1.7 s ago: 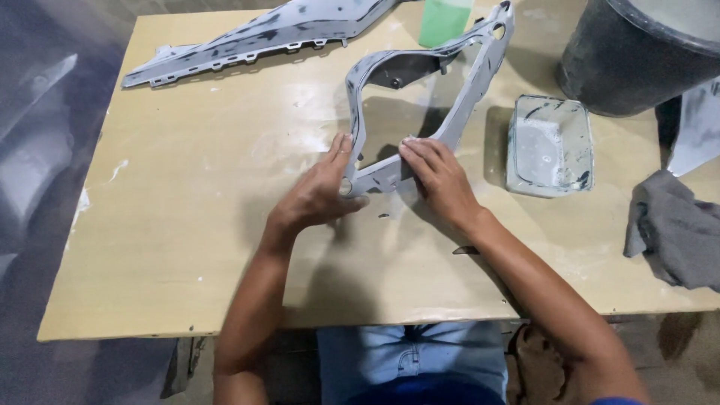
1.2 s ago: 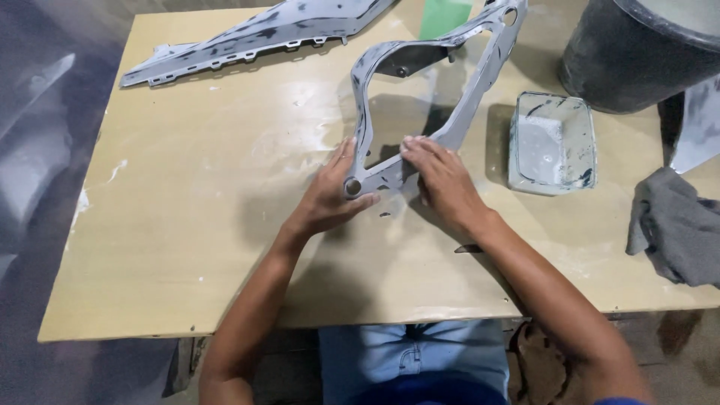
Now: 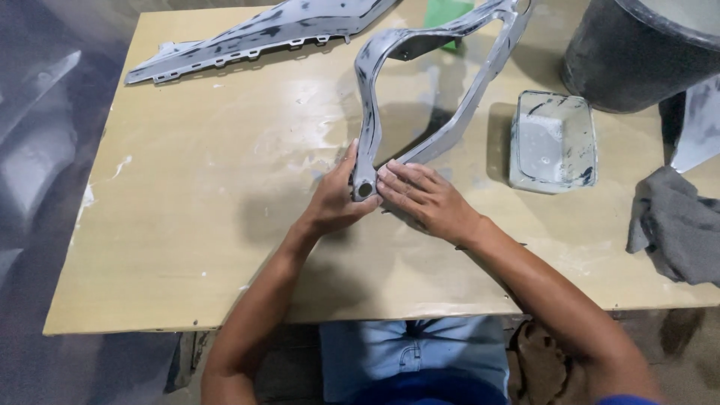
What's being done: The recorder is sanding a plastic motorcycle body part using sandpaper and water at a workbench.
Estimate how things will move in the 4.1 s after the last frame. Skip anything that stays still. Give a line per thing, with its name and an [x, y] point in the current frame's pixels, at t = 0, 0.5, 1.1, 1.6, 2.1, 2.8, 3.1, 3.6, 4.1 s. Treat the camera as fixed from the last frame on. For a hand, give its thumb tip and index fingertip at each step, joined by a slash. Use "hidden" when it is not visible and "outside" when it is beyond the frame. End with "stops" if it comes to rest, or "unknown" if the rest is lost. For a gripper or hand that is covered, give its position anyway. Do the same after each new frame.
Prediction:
small folded piece of sandpaper: [385, 169] [417, 141] [394, 150] hidden hidden hidden [382, 162] [388, 157] [385, 166]
left hand: [379, 201]/[355, 136] [380, 194]/[356, 140] [387, 195]/[362, 138] [379, 207]/[369, 141] stops
right hand: [396, 205]/[377, 187] [426, 167]/[409, 149] [394, 183]/[384, 159] [409, 184]/[386, 160] [388, 204]/[369, 184] [390, 196]/[370, 179] [393, 190]/[372, 176] [393, 187]/[377, 170] [401, 195]/[377, 185]

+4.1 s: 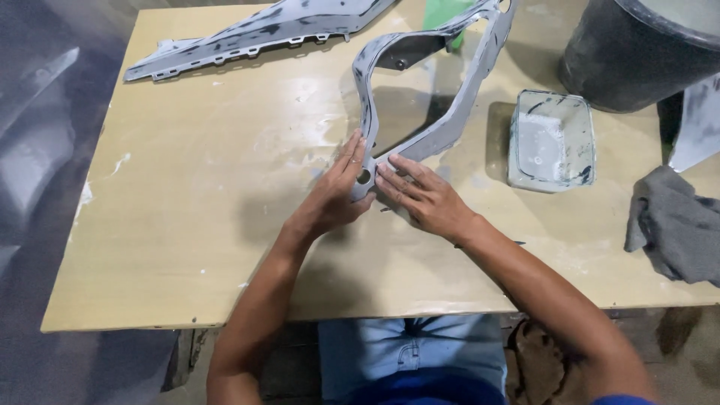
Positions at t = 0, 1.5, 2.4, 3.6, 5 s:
right hand: [399, 193]/[375, 182] [390, 196]/[365, 181] [396, 197]/[371, 181] [389, 193]/[365, 166] [402, 196]/[372, 177]

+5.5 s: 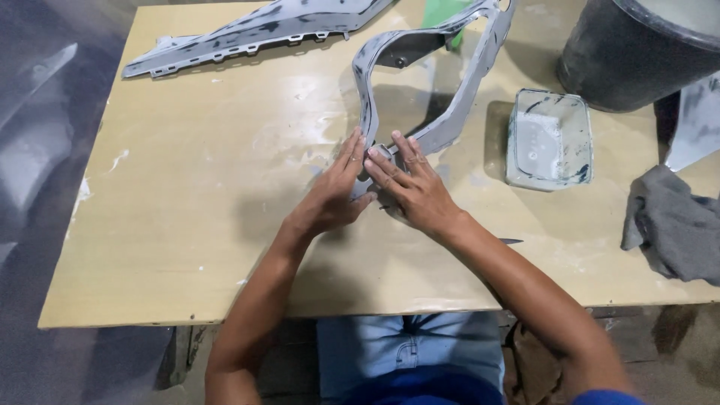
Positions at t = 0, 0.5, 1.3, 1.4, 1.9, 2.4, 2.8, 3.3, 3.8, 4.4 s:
grey plastic fairing frame with large opening: [466, 90] [465, 92] [468, 93] [469, 92] [481, 95] [484, 96] [486, 94] [494, 89] stops
small folded piece of sandpaper: [381, 152] [386, 152] [411, 136] [409, 139] [416, 138] [437, 126] [418, 136] [424, 138] [400, 164] [428, 144]
left hand: [374, 198]/[364, 137] [374, 198]/[364, 135] [380, 184]/[364, 128] [380, 185]/[365, 130] [386, 181]/[375, 128] [384, 183]/[372, 130] [385, 183]/[374, 132] [392, 188]/[378, 134] [396, 188]/[383, 137] [398, 188]/[383, 137]
right hand: [385, 191]/[362, 163] [389, 198]/[368, 169] [418, 163]/[403, 144] [413, 161]/[402, 146] [424, 166]/[413, 140] [442, 155]/[429, 129] [424, 162]/[410, 141] [419, 172]/[417, 145] [393, 187]/[389, 169] [423, 170]/[416, 150]

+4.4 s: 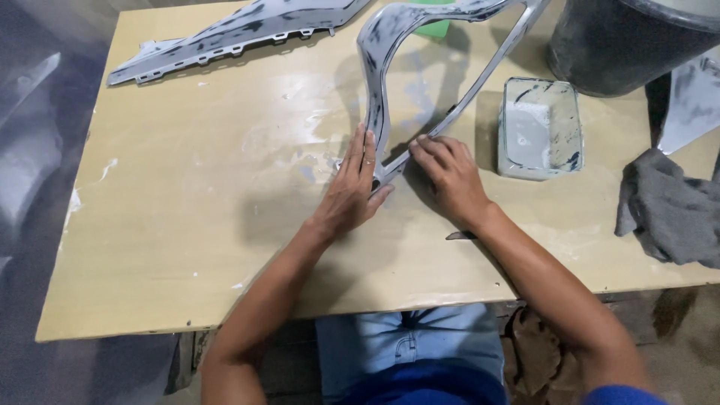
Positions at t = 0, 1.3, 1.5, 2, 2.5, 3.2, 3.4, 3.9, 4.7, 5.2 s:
small folded piece of sandpaper: [419, 139] [389, 166] [414, 145] [392, 165] [409, 148] [391, 164] [417, 141] [390, 163] [387, 165] [396, 157]
right hand: [415, 166]/[406, 146] [391, 186]/[384, 174] [410, 168]/[405, 151] [394, 187]/[386, 174] [407, 173]/[402, 158] [395, 185]/[386, 173] [415, 165]/[409, 147] [387, 185]/[381, 170] [387, 186]/[381, 172] [398, 179]/[390, 162]

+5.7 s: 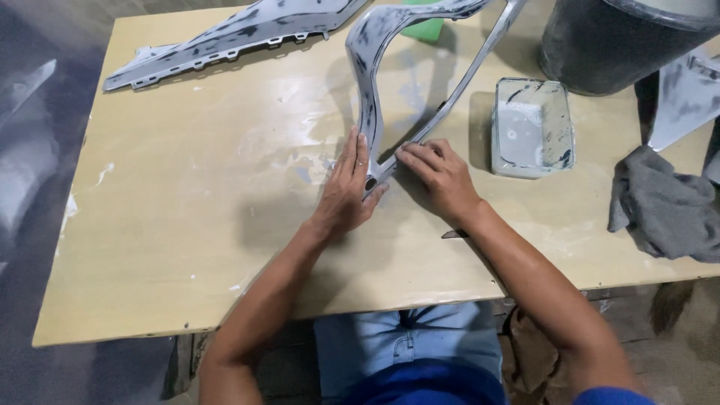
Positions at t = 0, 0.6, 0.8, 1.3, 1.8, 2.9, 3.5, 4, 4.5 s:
small folded piece of sandpaper: [403, 149] [389, 160] [392, 158] [407, 145] [404, 149] [411, 143] [391, 159] [385, 163] [406, 145]
right hand: [403, 172]/[399, 156] [391, 183]/[384, 167] [396, 179]/[388, 162] [407, 171]/[402, 154] [406, 166]/[398, 157] [408, 166]/[407, 151] [391, 178]/[387, 167] [390, 182]/[381, 169] [407, 168]/[402, 152]

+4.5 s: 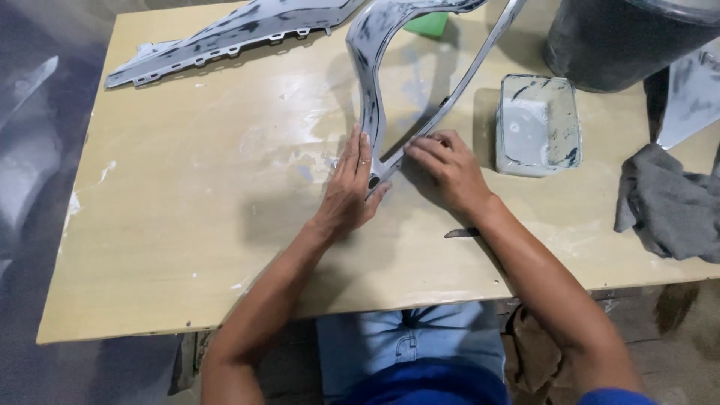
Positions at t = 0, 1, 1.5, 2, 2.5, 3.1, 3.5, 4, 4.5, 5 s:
small folded piece of sandpaper: [409, 143] [378, 149] [383, 144] [386, 143] [385, 151] [396, 147] [381, 155] [386, 143] [385, 150] [382, 166]
right hand: [410, 166]/[405, 150] [383, 173]/[372, 154] [384, 173]/[375, 152] [387, 173]/[378, 153] [385, 176]/[376, 161] [391, 156]/[392, 142] [386, 158]/[387, 150] [384, 151]/[388, 136] [389, 157]/[387, 154] [399, 182]/[386, 168]

